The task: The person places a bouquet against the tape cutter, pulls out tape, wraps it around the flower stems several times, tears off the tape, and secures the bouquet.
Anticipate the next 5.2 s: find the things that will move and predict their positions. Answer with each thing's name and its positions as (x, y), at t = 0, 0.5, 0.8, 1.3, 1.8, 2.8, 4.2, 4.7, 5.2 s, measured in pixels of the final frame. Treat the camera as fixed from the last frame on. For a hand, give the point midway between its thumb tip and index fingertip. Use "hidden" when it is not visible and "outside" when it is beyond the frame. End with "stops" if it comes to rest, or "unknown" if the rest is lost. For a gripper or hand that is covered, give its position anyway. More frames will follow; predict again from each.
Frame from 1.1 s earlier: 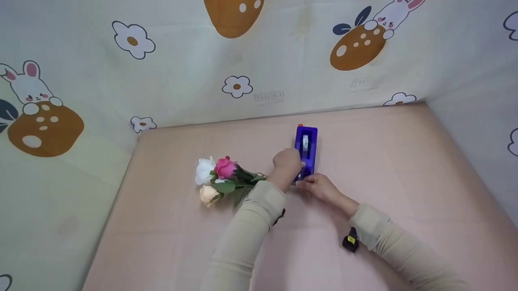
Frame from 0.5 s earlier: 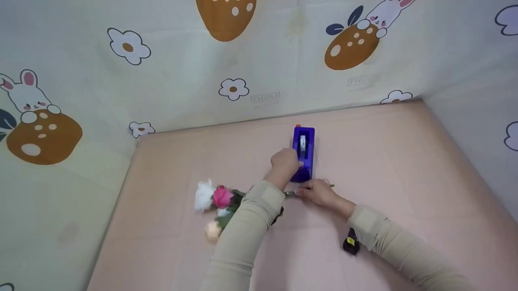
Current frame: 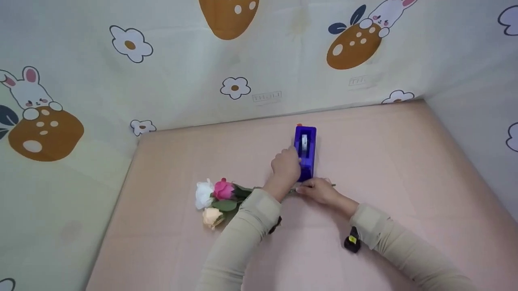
bouquet of artificial roses: (243, 194) (240, 188) (246, 188) (247, 176) (249, 141) (247, 131) (252, 126) (256, 126) (266, 129)
left hand: (294, 159) (286, 158) (230, 120) (161, 133) unknown
right hand: (296, 194) (295, 193) (297, 193) (303, 186) (303, 169) (292, 163) (286, 174) (284, 180) (284, 187)

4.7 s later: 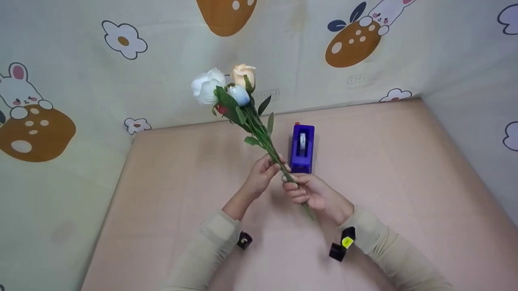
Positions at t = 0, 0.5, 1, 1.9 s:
bouquet of artificial roses: (254, 125) (265, 128) (266, 126) (223, 159)
left hand: (281, 166) (283, 169) (282, 166) (221, 185)
right hand: (282, 180) (283, 187) (282, 184) (385, 138)

